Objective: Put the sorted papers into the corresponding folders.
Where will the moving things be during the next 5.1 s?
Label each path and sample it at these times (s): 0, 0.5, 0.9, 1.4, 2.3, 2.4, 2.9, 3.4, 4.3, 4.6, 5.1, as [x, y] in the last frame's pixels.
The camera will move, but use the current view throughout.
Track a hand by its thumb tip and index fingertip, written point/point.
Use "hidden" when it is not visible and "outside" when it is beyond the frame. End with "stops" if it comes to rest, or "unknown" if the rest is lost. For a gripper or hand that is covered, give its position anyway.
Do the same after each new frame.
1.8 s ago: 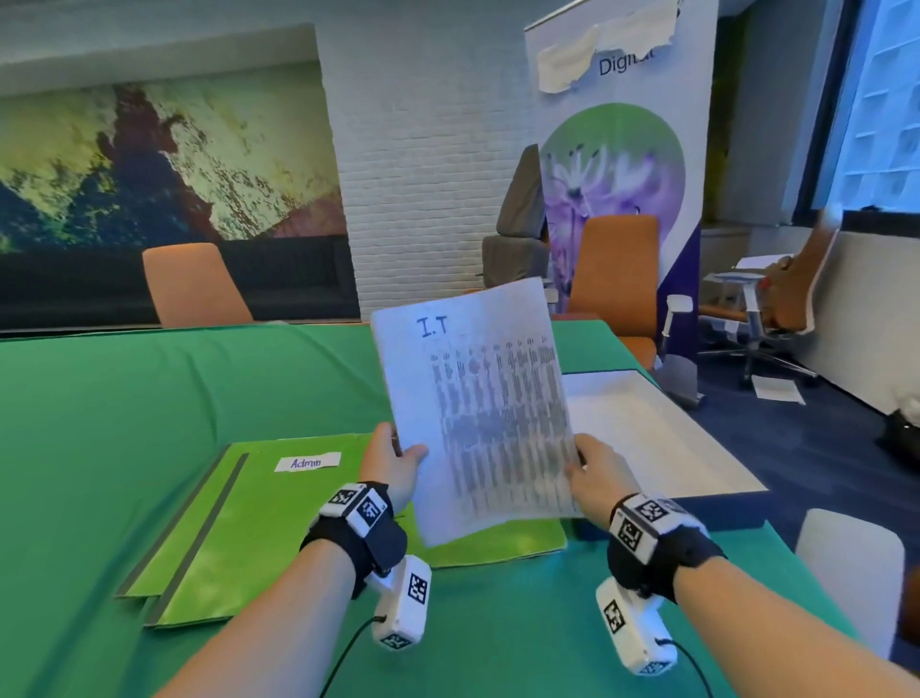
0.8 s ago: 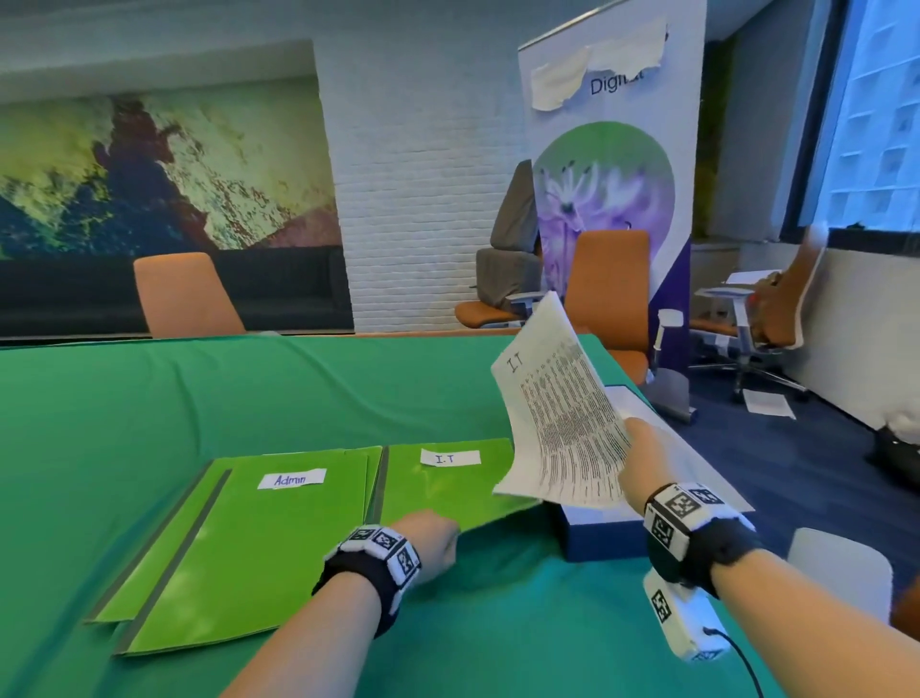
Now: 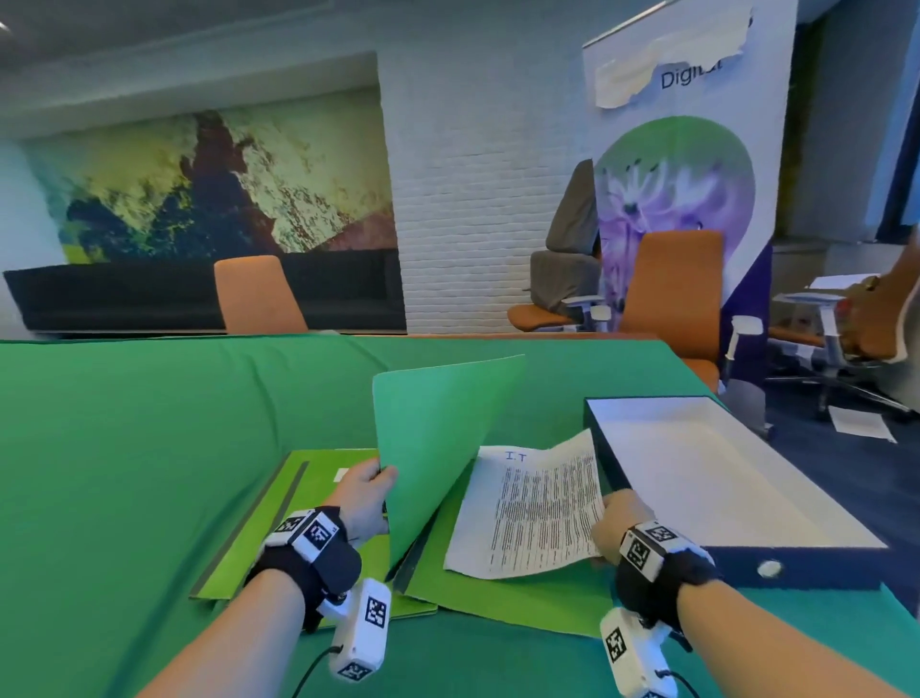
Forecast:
printed papers marked I.T: [526, 508] [518, 519] [549, 566] hidden hidden hidden hidden hidden hidden hidden hidden
green folder labeled I.T: [460, 489] [445, 486] [524, 499] [516, 516] stops
green folder labeled Admin: [302, 504] [302, 504] [302, 504] [302, 504] [344, 531] [344, 531] [339, 489] [388, 411] [491, 518] stops
green folder labeled H.R: hidden hidden hidden hidden hidden hidden hidden [341, 570] [347, 495] [330, 414] [494, 505]
unlabeled green folder: [252, 530] [252, 530] [252, 530] [252, 530] [266, 493] [266, 492] hidden hidden hidden hidden hidden
left hand: [400, 468]/[410, 465] [408, 486]/[415, 473] [499, 512]/[483, 514] [361, 546]/[345, 551] [306, 559]/[253, 539] [303, 555]/[251, 535] [292, 509]/[268, 492] [318, 443]/[293, 418] [286, 524]/[270, 528] [266, 453]/[237, 435] [427, 520]/[411, 515]
right hand: [598, 530]/[597, 526] [591, 534]/[591, 543] [611, 530]/[602, 526] [535, 535]/[510, 519] [444, 579]/[448, 549] [445, 580]/[448, 550] [448, 589]/[450, 549] [464, 465]/[496, 434] [565, 548]/[562, 532] [556, 554]/[558, 532] [586, 520]/[601, 525]

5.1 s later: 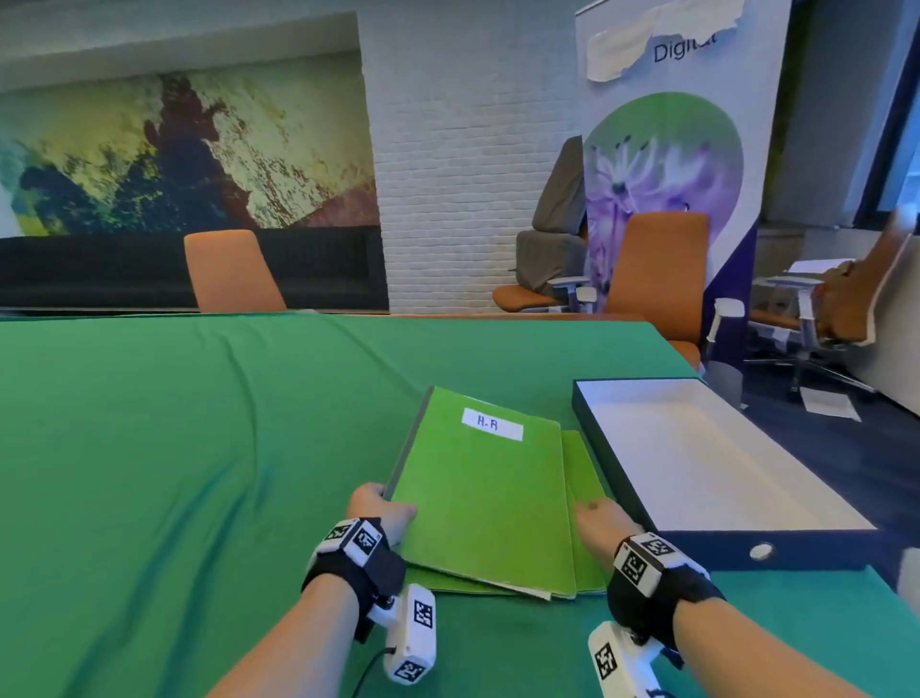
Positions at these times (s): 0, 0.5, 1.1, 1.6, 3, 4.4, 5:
green folder labeled I.T: [581, 475] hidden hidden [321, 258] hidden [259, 369] [294, 392]
green folder labeled Admin: [446, 583] [446, 583] [427, 442] [348, 319] [390, 479] [387, 337] [340, 493]
green folder labeled H.R: [484, 492] [516, 505] [514, 500] [499, 374] [608, 469] [506, 507] [511, 523]
left hand: [414, 508]/[397, 503] [468, 521]/[423, 514] [460, 513]/[406, 501] [401, 461]/[344, 412] [345, 416]/[319, 400] [339, 397]/[315, 404] [339, 411]/[326, 423]
right hand: [578, 506]/[592, 510] [574, 531]/[591, 514] [568, 553]/[585, 521] [563, 423]/[587, 393] [712, 421]/[724, 390] [584, 424]/[592, 402] [579, 440]/[597, 405]

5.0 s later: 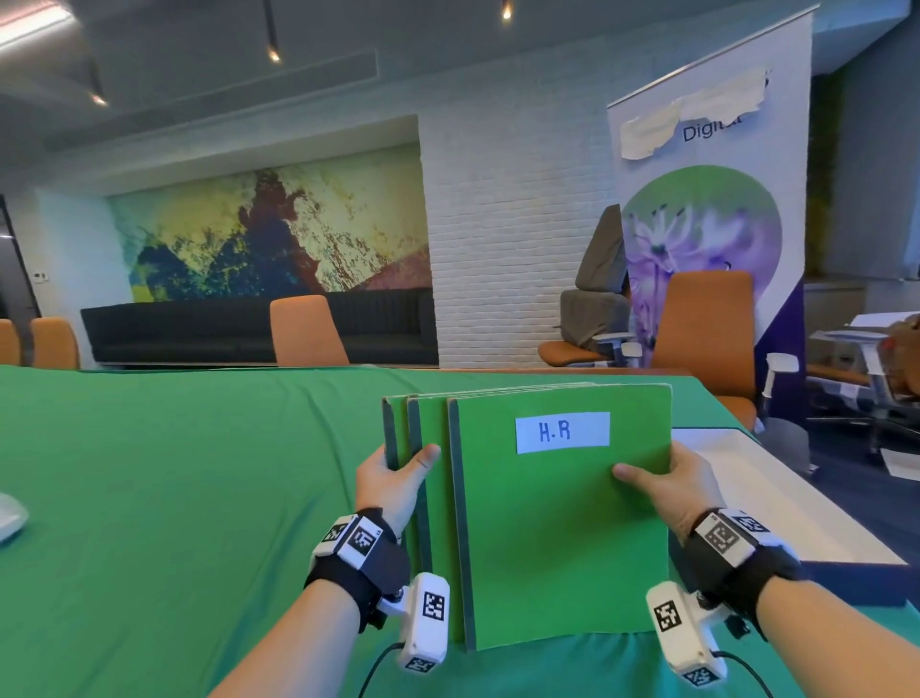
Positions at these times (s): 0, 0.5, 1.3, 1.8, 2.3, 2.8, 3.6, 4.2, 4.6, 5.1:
green folder labeled I.T: [397, 425] [407, 405] [401, 394] [375, 421] hidden hidden hidden hidden hidden hidden
green folder labeled Admin: [434, 496] [441, 513] [453, 511] [479, 508] hidden hidden hidden hidden hidden hidden
green folder labeled H.R: [561, 515] [568, 517] [567, 515] [592, 504] [629, 441] hidden hidden hidden hidden hidden
unlabeled green folder: hidden hidden [410, 505] [430, 517] [411, 477] [551, 460] [586, 524] [593, 528] [597, 503] [729, 429]
left hand: [435, 436]/[424, 445] [413, 461]/[426, 432] [405, 445]/[396, 454] [414, 468]/[394, 439] [342, 431]/[331, 397] [470, 437]/[412, 392] [509, 436]/[468, 378] [511, 539]/[464, 500] [488, 565]/[474, 537] [635, 475]/[624, 473]
right hand: [615, 467]/[629, 440] [614, 473]/[629, 446] [619, 471]/[632, 452] [645, 468]/[656, 441] [673, 426]/[683, 399] [623, 392]/[645, 382] [670, 431]/[665, 373] [673, 565]/[674, 519] [679, 613]/[678, 584] [834, 508]/[818, 491]

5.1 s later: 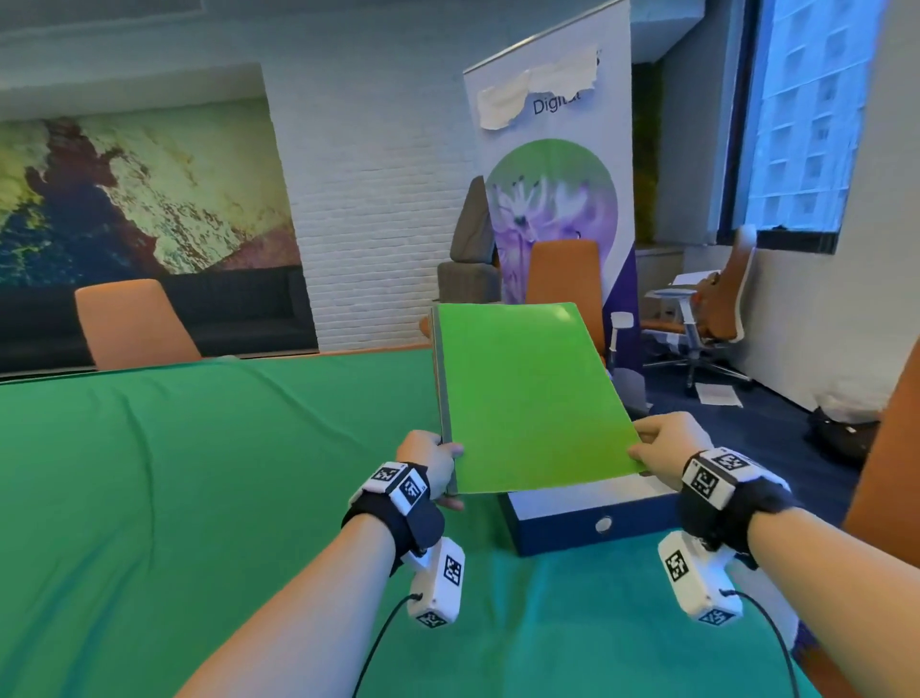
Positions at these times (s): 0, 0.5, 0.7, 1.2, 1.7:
unlabeled green folder: [529, 396] [572, 440] [572, 443] [561, 453] [561, 453]
dark blue box with white interior: [589, 511] [589, 511] [589, 511] [593, 410] [568, 439]
left hand: [459, 451]/[453, 450] [526, 471]/[501, 483] [526, 475]/[498, 489] [506, 475]/[492, 478] [502, 488]/[485, 497]
right hand: [628, 453]/[618, 439] [661, 471]/[647, 468] [658, 485]/[647, 472] [677, 479]/[666, 478] [621, 499]/[611, 500]

